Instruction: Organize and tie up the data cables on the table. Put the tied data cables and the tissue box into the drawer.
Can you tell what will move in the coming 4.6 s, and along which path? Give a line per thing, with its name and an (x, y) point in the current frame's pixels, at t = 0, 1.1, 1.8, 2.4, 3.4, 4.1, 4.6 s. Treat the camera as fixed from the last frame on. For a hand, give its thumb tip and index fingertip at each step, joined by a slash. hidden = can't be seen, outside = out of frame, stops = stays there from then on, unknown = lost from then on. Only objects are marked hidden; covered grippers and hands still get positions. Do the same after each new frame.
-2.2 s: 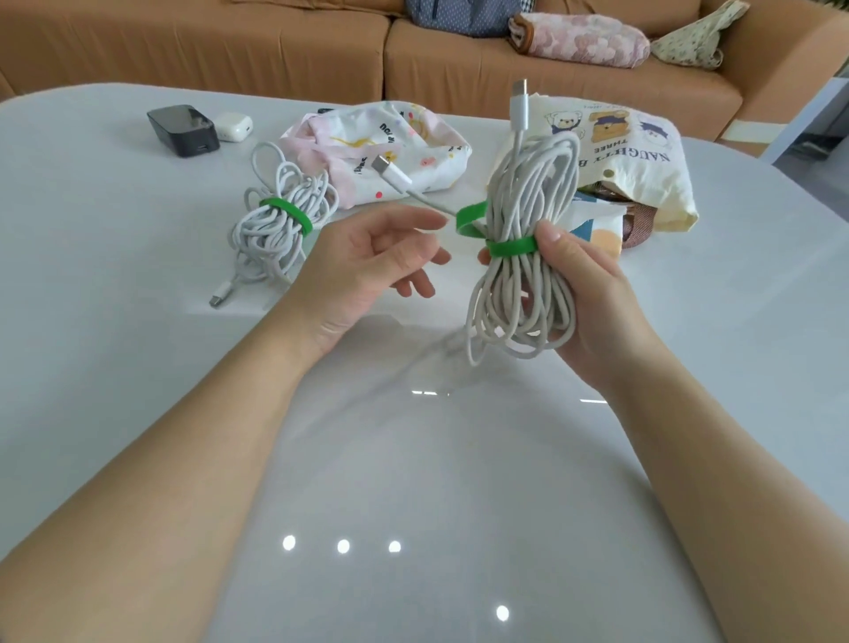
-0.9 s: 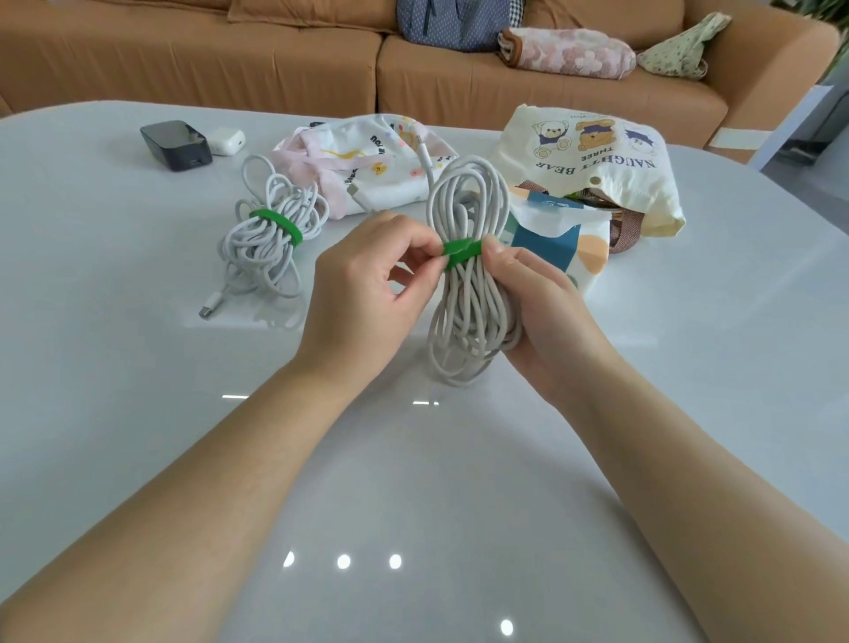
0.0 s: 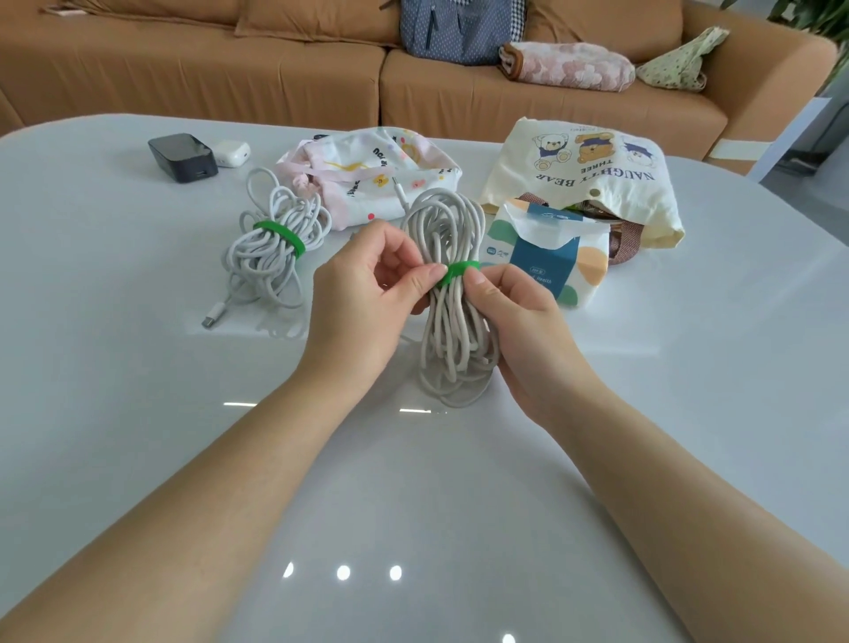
coiled white cable with green tie: (454, 284) (425, 291) (432, 318) (444, 403) stops
coiled white cable with green tie: (276, 243) (308, 247) (365, 330) (346, 442) (345, 462) stops
left hand: (438, 265)/(420, 268) (315, 281)/(307, 227) (362, 338)/(366, 306) (369, 466)/(348, 392) outside/(388, 587) outside (393, 535)/(381, 389)
right hand: (467, 275)/(456, 293) (460, 280)/(445, 289) (476, 331)/(440, 307) (506, 605)/(475, 595) outside outside (446, 552)/(442, 397)

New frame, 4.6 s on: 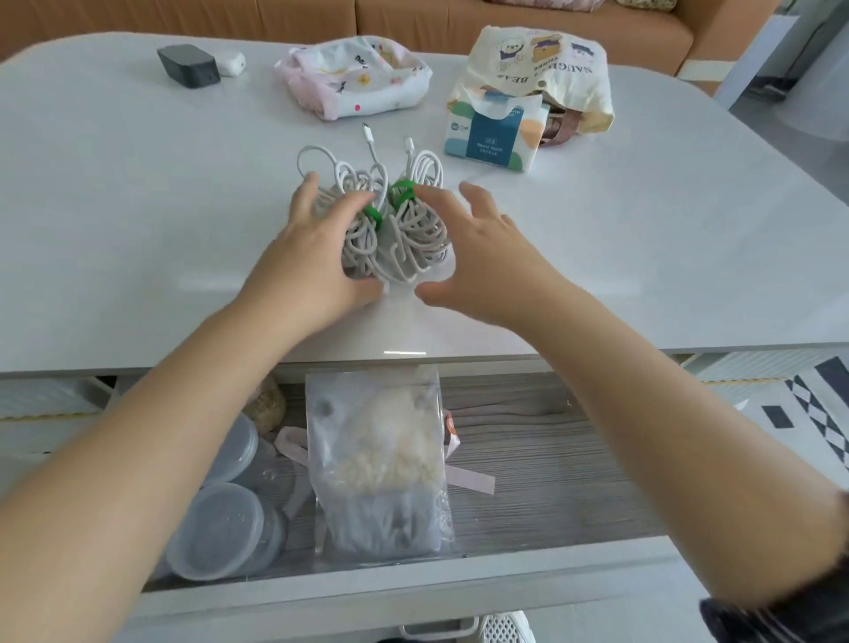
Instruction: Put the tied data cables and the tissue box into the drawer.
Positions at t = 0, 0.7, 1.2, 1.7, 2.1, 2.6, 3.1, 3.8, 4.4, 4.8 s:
coiled white cable with green tie: (418, 215) (482, 288) (555, 360) (592, 440) (589, 456) (585, 451) (574, 455) (581, 461) (573, 457) (572, 453)
coiled white cable with green tie: (361, 221) (413, 295) (482, 370) (474, 452) (493, 453) (522, 434) (518, 404) (517, 405) (513, 402) (510, 430)
left hand: (386, 285)/(373, 191) (444, 377)/(439, 298) (498, 472)/(501, 391) (448, 563)/(493, 483) (499, 538)/(520, 453) (538, 495)/(549, 438) (531, 451)/(549, 435) (526, 483)/(576, 457) (534, 454)/(569, 447) (489, 397)/(490, 415)
right hand: (420, 288)/(414, 191) (452, 347)/(464, 305) (557, 394)/(563, 325) (618, 458)/(588, 402) (613, 460)/(574, 426) (587, 462)/(568, 426) (595, 452)/(593, 446) (606, 449)/(609, 456) (590, 426)/(597, 437) (602, 405)/(618, 433)

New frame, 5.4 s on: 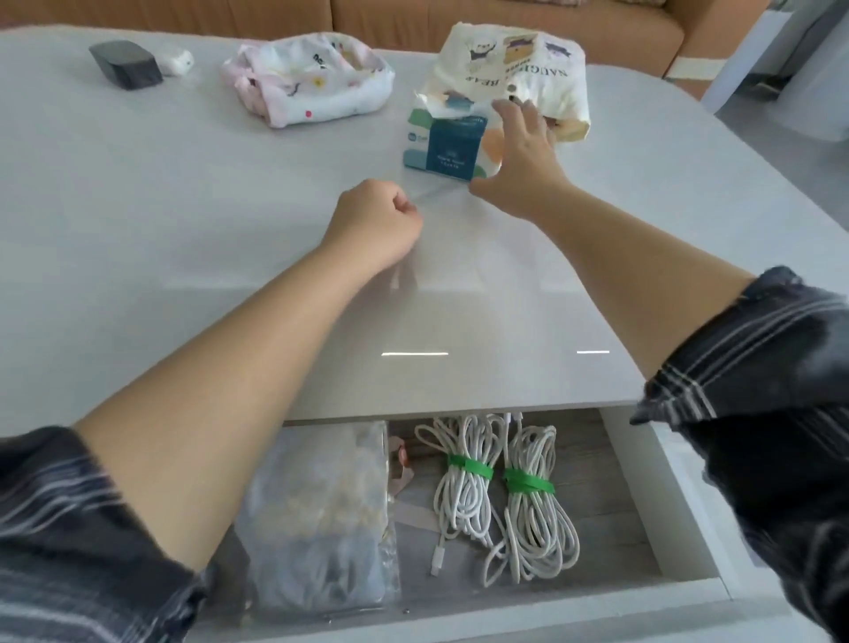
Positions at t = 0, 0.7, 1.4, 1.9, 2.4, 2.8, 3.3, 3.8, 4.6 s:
coiled white cable with green tie: (533, 501) (533, 501) (529, 509) (586, 482) (600, 493) (600, 493) (600, 493) (600, 493) hidden
coiled white cable with green tie: (466, 475) (466, 475) (471, 469) (522, 459) (511, 548) (511, 548) (511, 548) (511, 548) hidden
white drawer with metal handle: (371, 537) (371, 537) (371, 537) (371, 537) (371, 537) (371, 537) (371, 537) (371, 537) (346, 510)
blue and white tissue pack: (452, 143) (410, 236) (399, 281) (399, 281) (399, 281) (394, 282) (470, 527) (449, 466) (411, 472)
left hand: (405, 210)/(416, 220) (403, 255)/(393, 188) (463, 474)/(449, 457) (530, 451)/(494, 417) (437, 404)/(428, 422) (397, 343)/(356, 271) (397, 521)/(384, 501) (387, 469)/(408, 483) (271, 498)/(280, 482)
right hand: (473, 185)/(495, 107) (406, 295)/(450, 241) (517, 449)/(528, 441) (560, 454)/(587, 408) (552, 406)/(592, 449) (427, 292)/(419, 305) (486, 498)/(473, 503) (492, 458)/(496, 476) (456, 472)/(448, 451)

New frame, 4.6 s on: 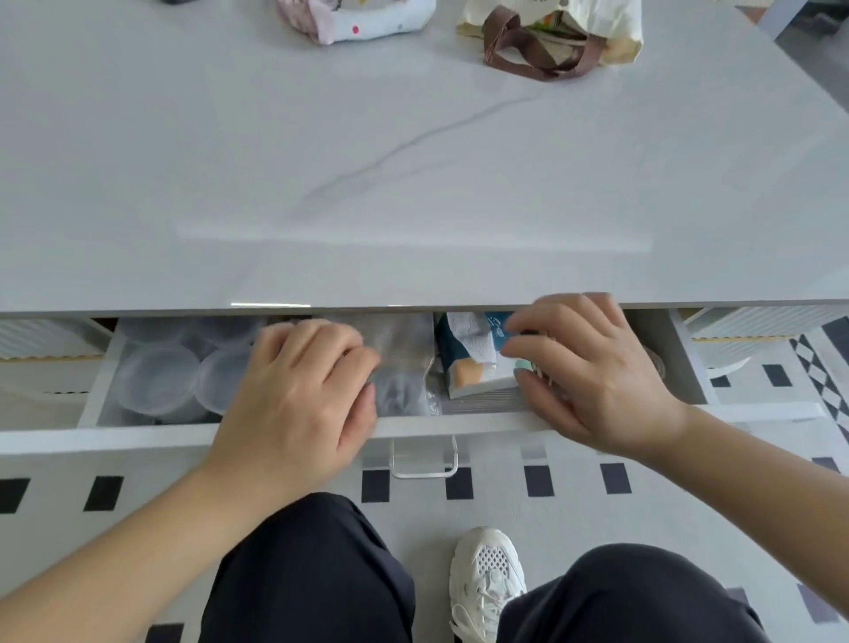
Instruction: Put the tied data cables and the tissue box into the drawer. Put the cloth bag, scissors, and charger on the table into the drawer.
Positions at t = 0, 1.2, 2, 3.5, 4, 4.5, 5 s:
white drawer with metal handle: (411, 391) (419, 347) (468, 203) hidden hidden hidden hidden
left hand: (356, 368)/(359, 361) (375, 318)/(378, 250) (458, 79)/(444, 68) unknown
right hand: (517, 351)/(507, 337) (473, 302)/(471, 262) (541, 63)/(524, 38) unknown

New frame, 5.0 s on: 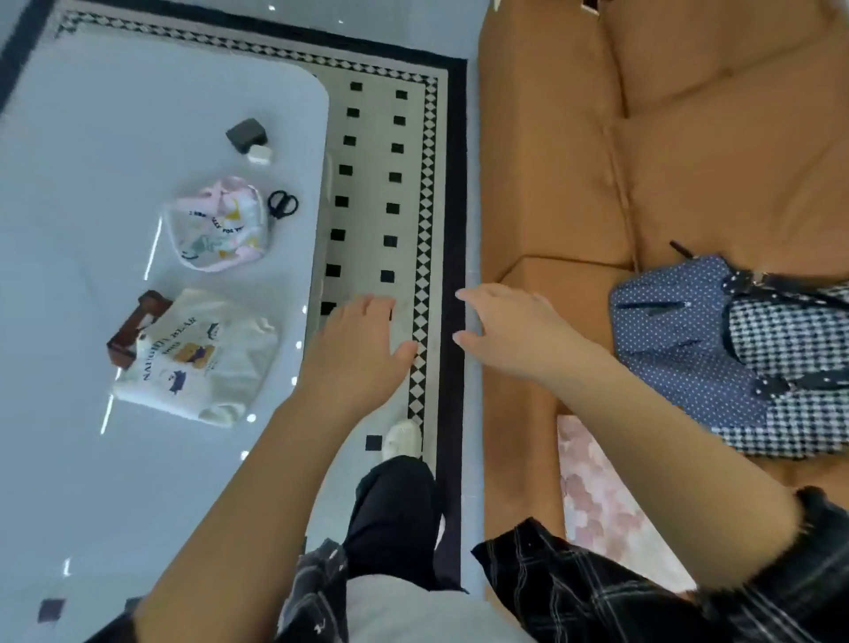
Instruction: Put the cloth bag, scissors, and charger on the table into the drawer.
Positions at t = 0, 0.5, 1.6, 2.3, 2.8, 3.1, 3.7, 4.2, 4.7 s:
white drawer with metal handle: hidden hidden (315, 288) (357, 287) stops
cream bear-print tote bag: (196, 355) (196, 355) (196, 355) (196, 355) (196, 355) (196, 355) (206, 351) (251, 336) (287, 325)
left hand: (415, 335)/(392, 292) (341, 174)/(318, 171) (326, 313)/(322, 313) (338, 316)/(338, 319) (368, 320)/(337, 327) (306, 323)/(307, 325) (234, 346)/(198, 380) (241, 351)/(234, 382) (297, 328)/(284, 343)
right hand: (456, 328)/(455, 289) (372, 180)/(359, 168) (338, 291)/(318, 295) (339, 281)/(341, 282) (380, 291)/(331, 289) (323, 286)/(315, 284) (242, 323)/(240, 323) (284, 308)/(279, 303) (304, 300)/(294, 302)

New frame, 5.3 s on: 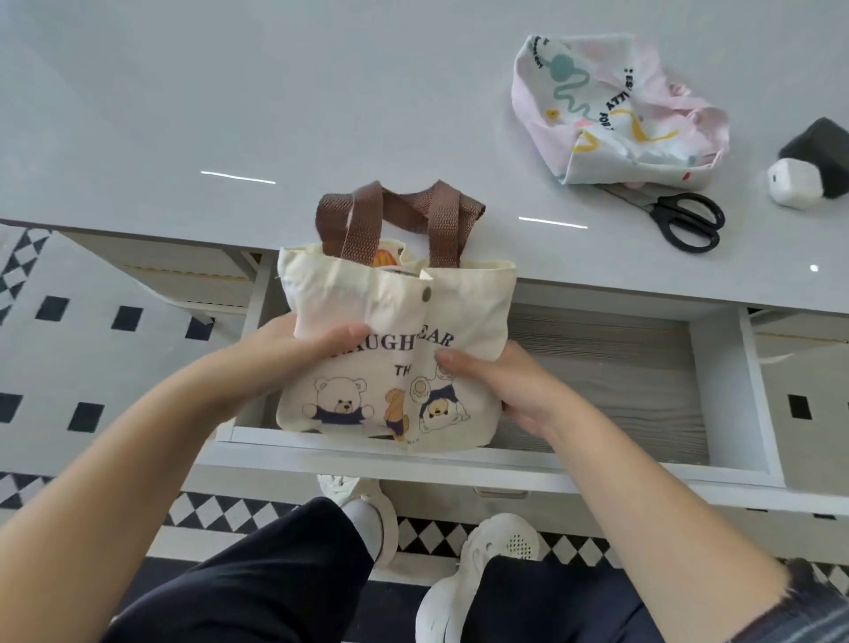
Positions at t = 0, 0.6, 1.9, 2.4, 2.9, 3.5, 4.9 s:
cream bear-print tote bag: (394, 347) (383, 355) (369, 355) (451, 356) stops
pink and white patterned pouch: (617, 113) (617, 113) (617, 113) (617, 113) (617, 113) (627, 123) (529, 374)
left hand: (370, 336)/(370, 329) (351, 295)/(356, 315) (358, 333)/(316, 278) (425, 327)/(402, 337) (523, 185)/(530, 184) (502, 122)/(502, 145) (479, 412)/(481, 331)
right hand: (438, 355)/(433, 339) (435, 288)/(449, 308) (411, 334)/(413, 335) (466, 348)/(459, 342) (631, 183)/(655, 156) (657, 176)/(683, 169) (571, 412)/(571, 367)

